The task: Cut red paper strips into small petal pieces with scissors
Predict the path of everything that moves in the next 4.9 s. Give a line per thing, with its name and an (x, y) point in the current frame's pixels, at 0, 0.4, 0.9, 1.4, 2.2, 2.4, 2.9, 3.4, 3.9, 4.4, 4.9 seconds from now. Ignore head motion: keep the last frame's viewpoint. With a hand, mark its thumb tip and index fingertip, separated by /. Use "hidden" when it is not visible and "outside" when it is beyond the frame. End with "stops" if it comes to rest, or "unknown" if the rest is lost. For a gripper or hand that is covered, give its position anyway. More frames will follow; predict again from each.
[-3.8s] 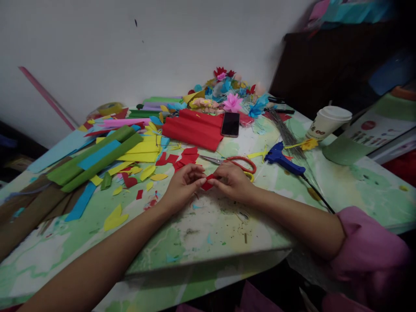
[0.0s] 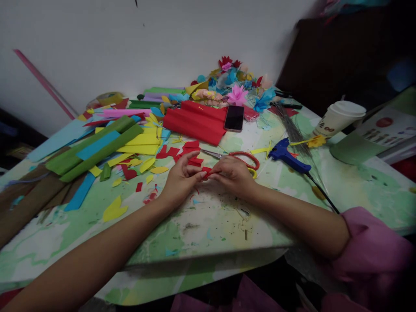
left hand: (209, 173)/(199, 152) (209, 175)/(201, 153) (210, 177)/(200, 152) (210, 178)/(201, 153) (205, 173)/(200, 149) (210, 175)/(205, 152) (210, 178)/(206, 152) (210, 170)/(208, 168) (206, 166)/(204, 169) (211, 175)/(209, 176) (213, 180)/(212, 170)
right hand: (208, 175)/(210, 177) (210, 173)/(213, 175) (209, 175)/(213, 172) (210, 176)/(216, 182) (222, 158)/(225, 169) (213, 167)/(215, 171) (209, 175)/(217, 182) (210, 169)/(218, 179) (209, 177)/(210, 176) (211, 173)/(214, 177) (213, 173)/(214, 178)

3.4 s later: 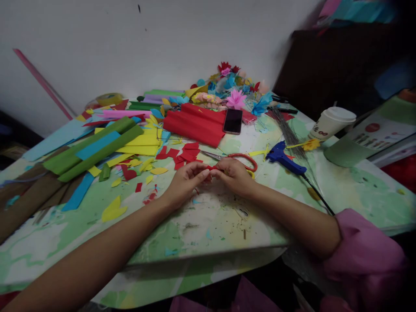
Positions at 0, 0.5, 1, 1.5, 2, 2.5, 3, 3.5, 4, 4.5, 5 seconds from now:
scissors with red and yellow handles: (229, 158) (229, 158) (229, 158) (229, 158) (226, 160) (228, 155) (223, 168) stops
small red paper strip: (209, 171) (204, 173) (210, 178) (212, 180) (197, 167) (194, 163) (194, 166) (191, 165) stops
left hand: (210, 170)/(208, 169) (206, 167)/(204, 170) (211, 176)/(209, 176) (213, 181)/(212, 171) (200, 166)/(195, 160) (195, 163)/(187, 151) (196, 164)/(189, 152) (195, 162)/(187, 150) (196, 165)/(188, 149) (196, 164)/(187, 148) (193, 163)/(185, 148)
right hand: (210, 170)/(217, 180) (209, 177)/(210, 177) (211, 173)/(214, 177) (214, 174)/(214, 179) (234, 168)/(232, 160) (234, 165)/(232, 146) (218, 178)/(221, 162) (217, 182)/(218, 161) (215, 182)/(217, 165) (215, 183)/(220, 171) (214, 182)/(221, 174)

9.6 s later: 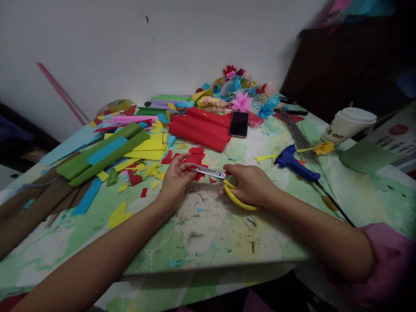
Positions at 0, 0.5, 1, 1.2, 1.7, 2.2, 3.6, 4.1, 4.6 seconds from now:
scissors with red and yellow handles: (227, 178) (227, 177) (227, 177) (227, 177) (227, 178) (228, 177) (227, 178) (218, 180) (218, 181)
small red paper strip: (196, 172) (196, 172) (192, 170) (192, 171) (194, 174) (192, 172) (195, 174) (213, 201) (209, 185)
left hand: (200, 171)/(190, 154) (198, 170)/(189, 154) (195, 166)/(186, 151) (194, 166)/(185, 151) (197, 168)/(187, 149) (194, 166)/(184, 148) (198, 168)/(188, 149) (221, 193)/(212, 163) (215, 185)/(204, 158)
right hand: (222, 188)/(225, 175) (222, 188)/(226, 177) (221, 188)/(226, 178) (221, 188)/(226, 178) (222, 189)/(225, 176) (222, 189)/(226, 177) (220, 189)/(227, 180) (213, 191)/(209, 176) (212, 192)/(209, 176)

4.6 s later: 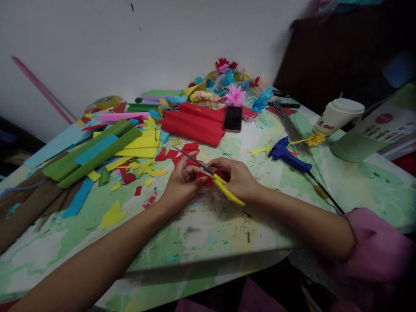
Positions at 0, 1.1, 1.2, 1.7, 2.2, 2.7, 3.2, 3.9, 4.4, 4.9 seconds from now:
scissors with red and yellow handles: (213, 175) (225, 172) stops
small red paper strip: (204, 179) (193, 169) (193, 168) (192, 168) (192, 167) (189, 167) (191, 170) (188, 170) (189, 171) (191, 172)
left hand: (210, 179)/(198, 153) (195, 168)/(186, 149) (195, 169)/(186, 149) (195, 169)/(185, 148) (193, 164)/(182, 147) (188, 161)/(177, 146) (192, 164)/(180, 146) (189, 162)/(177, 145) (191, 164)/(180, 146) (193, 166)/(182, 147)
right hand: (207, 186)/(204, 171) (218, 185)/(221, 169) (218, 186)/(221, 169) (217, 186)/(221, 171) stops

